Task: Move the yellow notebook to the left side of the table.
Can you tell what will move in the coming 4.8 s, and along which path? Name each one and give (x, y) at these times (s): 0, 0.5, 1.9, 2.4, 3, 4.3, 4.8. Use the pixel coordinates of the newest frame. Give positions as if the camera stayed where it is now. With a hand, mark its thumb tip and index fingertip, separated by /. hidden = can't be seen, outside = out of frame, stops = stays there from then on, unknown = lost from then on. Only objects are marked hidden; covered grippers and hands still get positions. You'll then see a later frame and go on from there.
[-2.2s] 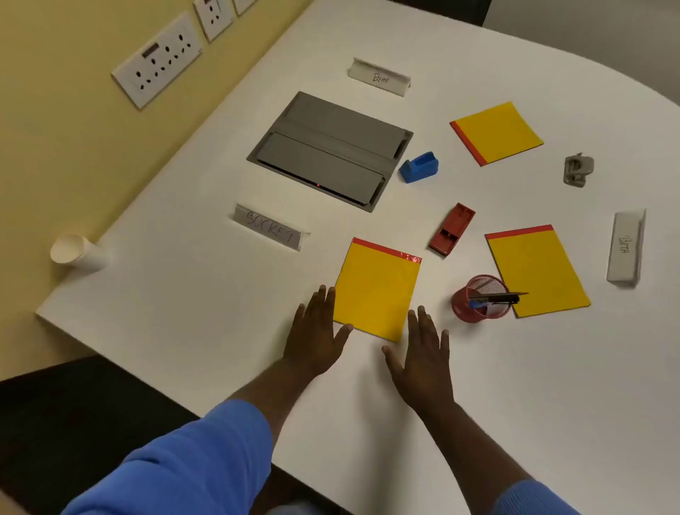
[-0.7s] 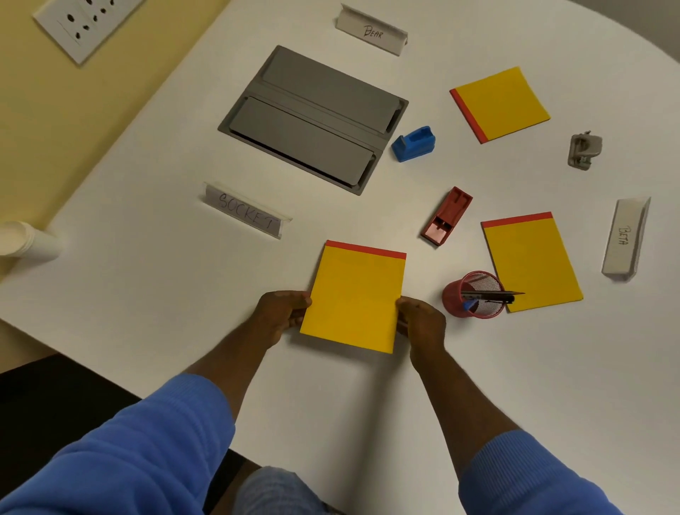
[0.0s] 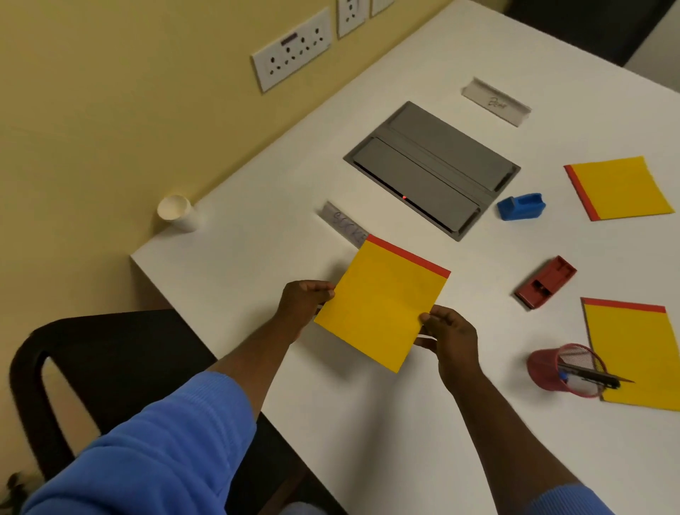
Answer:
yellow notebook with red spine: (384, 303) (343, 241) (289, 174) (283, 162) stops
left hand: (330, 295)/(332, 288) (274, 241)/(261, 230) (279, 226)/(257, 212) (285, 227)/(258, 212) (321, 263)/(298, 225) (606, 459)/(590, 366) outside
right hand: (425, 321)/(423, 313) (370, 251)/(370, 244) (317, 154)/(311, 174) (305, 163)/(304, 189) (339, 253)/(365, 224) (600, 448)/(662, 406) outside

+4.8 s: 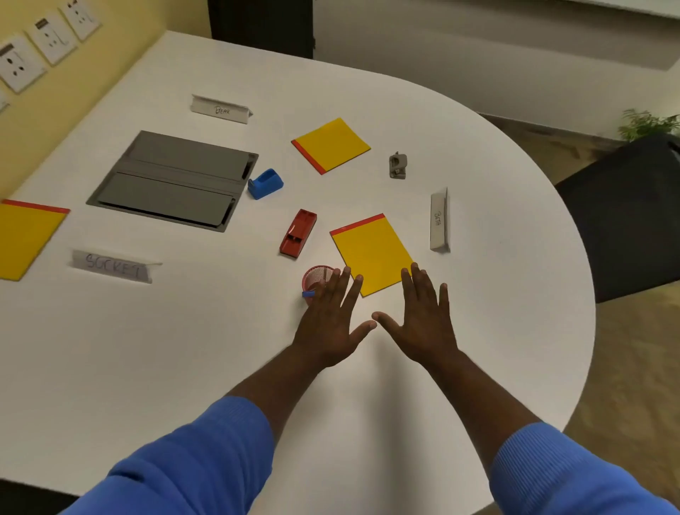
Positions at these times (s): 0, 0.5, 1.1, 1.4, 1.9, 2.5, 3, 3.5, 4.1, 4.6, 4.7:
yellow notebook with red spine: (373, 254) (373, 254) (373, 254) (371, 252) (380, 274) (404, 304) (399, 318) (342, 347) (217, 388) (127, 370) (120, 356)
left hand: (372, 320)/(355, 274) (413, 299)/(390, 267) (380, 264)/(349, 253) (375, 263)/(346, 252) (363, 277)/(343, 272) (377, 307)/(371, 306) (357, 324)/(350, 319) (283, 356)/(282, 344) (141, 409)/(143, 389) (48, 387)/(52, 371) (36, 367)/(42, 355)
right hand: (377, 311)/(407, 268) (406, 292)/(421, 255) (390, 257)/(405, 237) (389, 257)/(401, 241) (411, 262)/(412, 264) (447, 293)/(442, 290) (447, 304)/(443, 301) (394, 347)/(387, 338) (272, 375)/(267, 369) (179, 352)/(175, 347) (162, 338)/(160, 332)

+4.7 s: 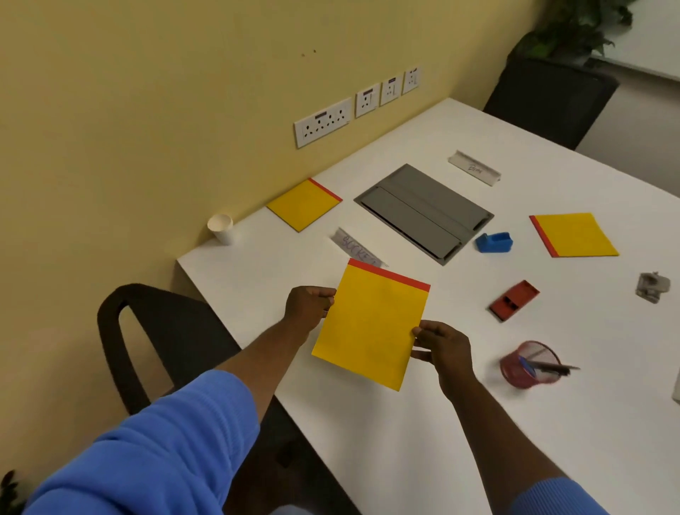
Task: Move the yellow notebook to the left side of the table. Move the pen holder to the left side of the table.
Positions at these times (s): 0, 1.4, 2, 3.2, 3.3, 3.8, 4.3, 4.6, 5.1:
yellow notebook with red spine: (372, 324) (321, 197) (307, 202) stops
left hand: (327, 301)/(328, 293) (291, 236)/(275, 225) (292, 235)/(275, 224) (304, 254)/(285, 236) (312, 259)/(293, 237) (365, 302)/(346, 265) (432, 369)/(414, 314) (466, 399)/(452, 337) (494, 391)/(492, 335)
right hand: (415, 330)/(413, 325) (339, 203)/(337, 198) (325, 213)/(322, 210) (320, 248)/(340, 233) (326, 254)/(348, 237) (372, 297)/(398, 275) (437, 364)/(471, 333) (474, 394)/(513, 364) (508, 397)/(555, 382)

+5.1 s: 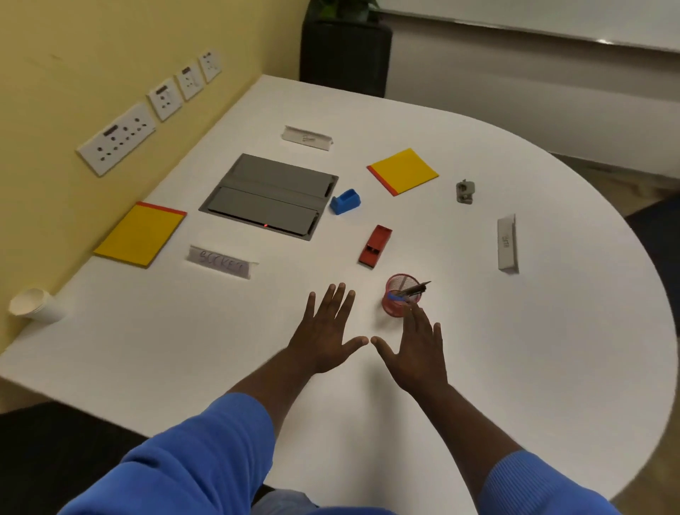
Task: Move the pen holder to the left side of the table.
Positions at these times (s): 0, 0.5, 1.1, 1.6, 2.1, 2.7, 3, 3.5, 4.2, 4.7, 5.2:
red mesh pen holder with pens: (402, 295) (402, 295) (401, 296) (399, 292) (379, 288) (313, 273) (261, 257) (211, 229) (182, 198) (165, 185) (152, 188)
left hand: (365, 337)/(349, 290) (383, 324)/(367, 283) (395, 310)/(382, 280) (399, 303)/(390, 280) (380, 308)/(365, 276) (308, 291)/(291, 261) (262, 274)/(242, 244) (189, 261)/(163, 248) (183, 274)/(167, 261) stops
right hand: (376, 336)/(408, 304) (402, 327)/(438, 307) (399, 308)/(422, 287) (393, 299)/(411, 283) (371, 305)/(389, 278) (295, 290)/(317, 257) (243, 270)/(265, 240) (191, 237)/(212, 206) (164, 204)/(181, 183) (146, 190)/(163, 172) (141, 199)/(161, 173)

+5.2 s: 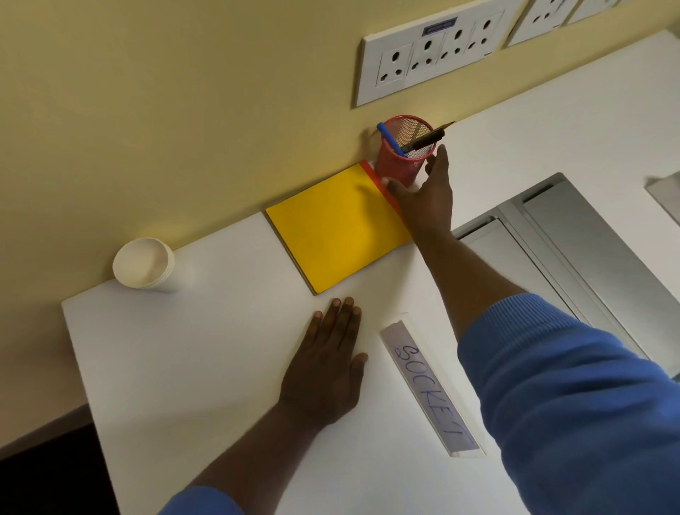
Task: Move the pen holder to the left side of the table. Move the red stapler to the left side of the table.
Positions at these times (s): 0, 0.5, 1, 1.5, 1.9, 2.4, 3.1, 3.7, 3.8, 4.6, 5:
left hand: (361, 352)/(351, 309) (361, 353)/(351, 310) (367, 395)/(344, 331) outside/(373, 416) outside outside outside outside outside outside outside
right hand: (383, 178)/(438, 147) (398, 241)/(458, 205) (422, 369)/(499, 318) outside/(562, 500) outside outside outside outside outside outside outside

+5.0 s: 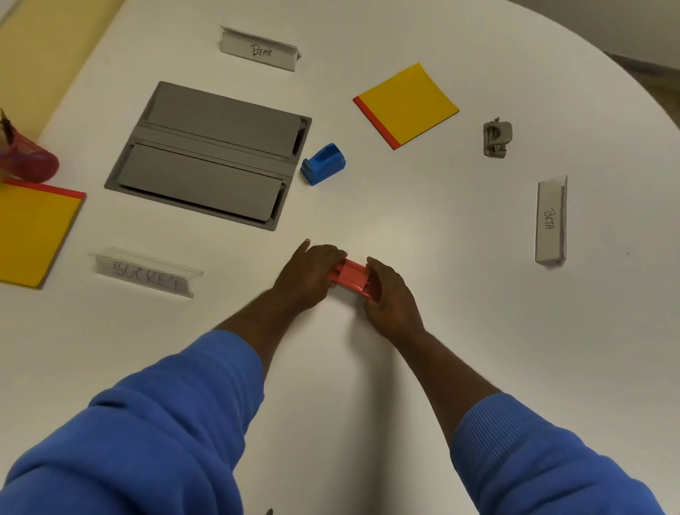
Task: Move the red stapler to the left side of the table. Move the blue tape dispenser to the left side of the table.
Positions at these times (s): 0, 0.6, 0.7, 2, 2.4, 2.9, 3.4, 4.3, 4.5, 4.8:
red stapler: (353, 277) (286, 281) (272, 275) (104, 178) (81, 174) (79, 174) (85, 177) stops
left hand: (330, 283)/(340, 253) (265, 302)/(258, 258) (239, 294)/(223, 252) (103, 301)/(74, 284) (103, 300)/(75, 283) (100, 299)/(76, 283) (103, 299)/(76, 283) (112, 336)/(68, 312) (128, 350)/(83, 317) (184, 360)/(134, 313)
right hand: (373, 301)/(372, 263) (292, 307)/(294, 275) (272, 302)/(276, 267) (90, 194)/(96, 170) (65, 186)/(76, 167) (60, 186)/(74, 164) (62, 190)/(75, 157) (134, 299)/(158, 243) (156, 321)/(186, 260) (210, 335)/(242, 271)

